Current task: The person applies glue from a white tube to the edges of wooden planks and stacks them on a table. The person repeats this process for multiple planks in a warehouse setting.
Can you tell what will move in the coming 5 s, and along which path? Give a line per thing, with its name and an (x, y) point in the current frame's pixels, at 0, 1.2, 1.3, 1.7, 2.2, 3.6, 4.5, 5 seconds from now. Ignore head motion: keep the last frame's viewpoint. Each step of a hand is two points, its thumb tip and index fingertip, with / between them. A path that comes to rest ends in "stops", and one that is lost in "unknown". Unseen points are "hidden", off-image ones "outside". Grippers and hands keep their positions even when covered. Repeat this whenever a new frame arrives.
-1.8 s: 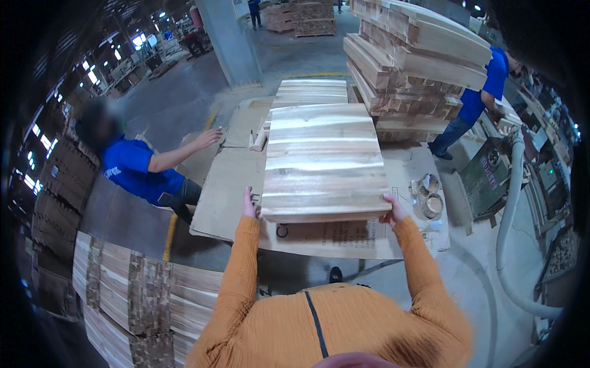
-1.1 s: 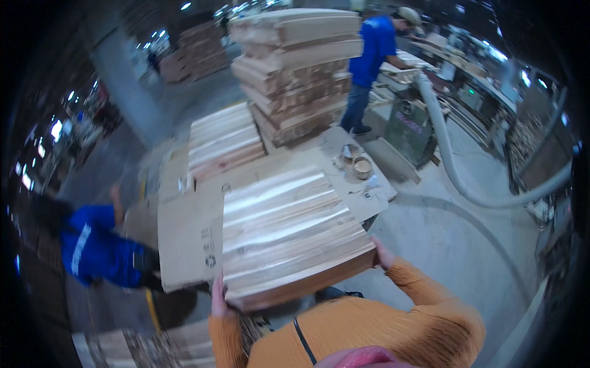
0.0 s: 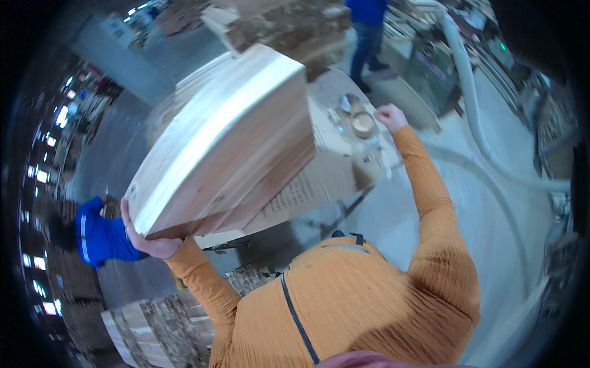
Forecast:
stack of wooden planks: (226, 152) (205, 176) (206, 180) (196, 205) (193, 205) (200, 206) stops
left hand: (132, 228)/(125, 199) (150, 229)/(131, 200) (153, 231)/(132, 202) (167, 236)/(138, 208) (172, 233)/(142, 207) (174, 227)/(141, 205) (174, 230)/(142, 205) (173, 233)/(141, 207)
right hand: (375, 117)/(376, 116) (356, 55)/(357, 55) (331, 41)/(333, 41) (207, 117)/(209, 113) (221, 150)/(208, 111) (221, 154)/(211, 118) (217, 145)/(209, 108) (215, 152)/(206, 105)

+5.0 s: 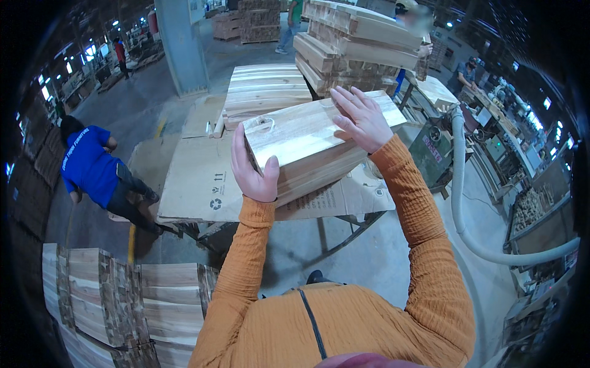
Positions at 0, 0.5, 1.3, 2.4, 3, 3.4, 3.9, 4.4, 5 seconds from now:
white glue bottle: hidden hidden (377, 185) (351, 83) (350, 87) stops
left hand: (274, 156)/(242, 125) (265, 150)/(237, 122) (227, 138)/(217, 114) (259, 154)/(233, 125) stops
right hand: (333, 120)/(332, 93) (346, 107)/(350, 83) (379, 185)/(384, 182) (361, 75)/(356, 79) (356, 80)/(354, 85) (356, 81)/(352, 85) (355, 81)/(352, 86) (356, 80)/(353, 85) (359, 77)/(357, 85)

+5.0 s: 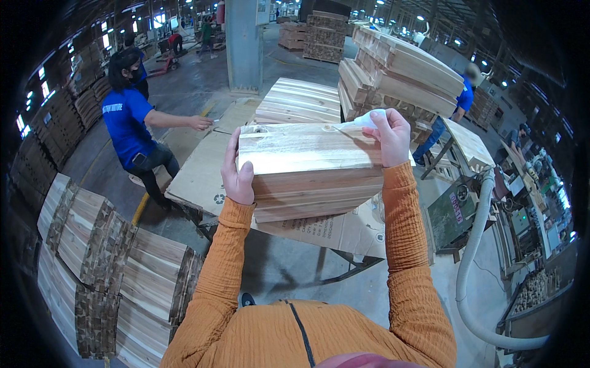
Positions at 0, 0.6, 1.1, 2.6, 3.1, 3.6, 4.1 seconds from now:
stack of wooden planks: (315, 170) (314, 170) (314, 169) (312, 161) (317, 162) (320, 159) (316, 162)
white glue bottle: (366, 121) (367, 120) (364, 118) (421, 201) (400, 235) (387, 241) (387, 241)
left hand: (249, 161)/(237, 129) (248, 161)/(238, 130) (249, 160)/(238, 129) (237, 132)/(234, 109) (232, 134)/(236, 113) (241, 139)/(240, 115) (246, 149)/(237, 120)
right hand: (375, 111)/(372, 118) (376, 111)/(374, 118) (372, 111)/(370, 117) (415, 204)/(416, 204) (390, 238)/(397, 237) (391, 206)/(391, 206) (387, 208)/(388, 207)

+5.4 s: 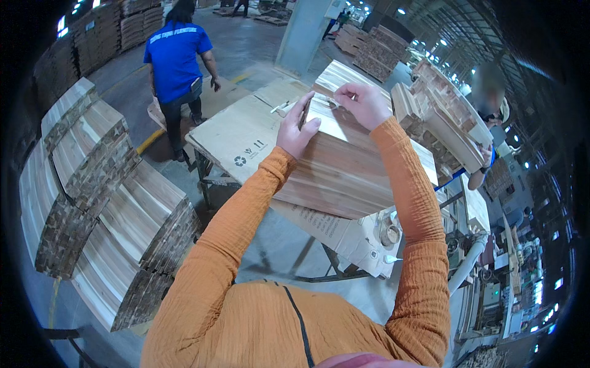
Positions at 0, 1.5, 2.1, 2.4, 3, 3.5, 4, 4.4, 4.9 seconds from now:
right hand: (340, 99)/(340, 97) (349, 111)/(334, 104) (348, 114)/(334, 106) (343, 108)/(331, 97) (342, 110)/(334, 102) (345, 111)/(338, 104) (353, 118)/(340, 109) (351, 114)/(339, 102) (348, 115)/(336, 102)

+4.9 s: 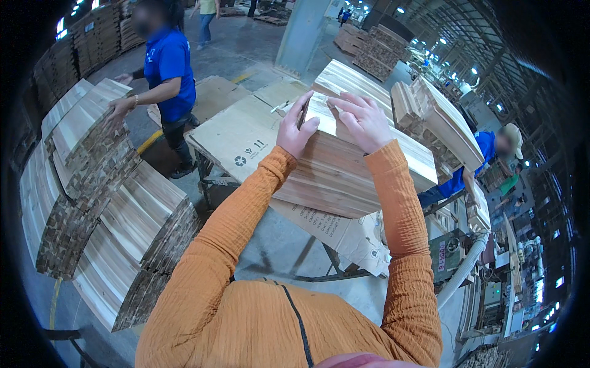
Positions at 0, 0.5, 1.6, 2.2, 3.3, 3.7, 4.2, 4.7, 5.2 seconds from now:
white glue bottle: (386, 258) (386, 258) (386, 258) (391, 256) (380, 84) (364, 89) (359, 89) stops
left hand: (316, 119)/(312, 93) (316, 120)/(311, 93) (302, 104)/(307, 85) (296, 107)/(303, 86) (313, 112)/(309, 90) stops
right hand: (346, 113)/(334, 100) (346, 112)/(335, 100) (440, 238)/(432, 240) (385, 252)/(388, 261) (378, 76)/(376, 84) (369, 80)/(369, 89) (362, 82)/(363, 91) stops

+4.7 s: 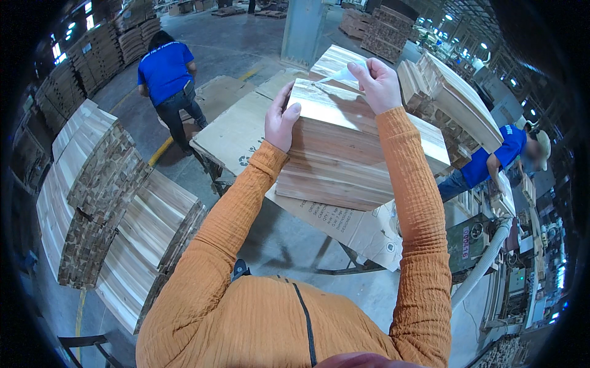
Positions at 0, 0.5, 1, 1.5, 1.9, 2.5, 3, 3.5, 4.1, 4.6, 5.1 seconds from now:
stack of wooden planks: (349, 147) (350, 147) (349, 147) (350, 147) (351, 147) (353, 148) (344, 150) (355, 152) (354, 156) (352, 188) (350, 169)
white glue bottle: (349, 74) (349, 75) (348, 75) (348, 75) (348, 74) (381, 53) (452, 215) (412, 246) (405, 257) (395, 271) hidden
left hand: (299, 104)/(295, 81) (300, 104)/(296, 81) (300, 104)/(296, 81) (299, 105)/(295, 81) (299, 104)/(296, 80) (300, 101)/(295, 79) (277, 100)/(282, 83) (281, 99)/(301, 86) (300, 133)/(287, 95) (320, 204)/(293, 125) (329, 199)/(279, 135)
right hand: (351, 64)/(356, 76) (352, 65)/(356, 74) (351, 66)/(355, 74) (350, 66)/(354, 74) (350, 65)/(355, 75) (391, 54)/(384, 54) (450, 222)/(449, 222) (402, 247)/(408, 247) (401, 236)/(403, 231) (335, 222)/(319, 226) (335, 219)/(311, 207)

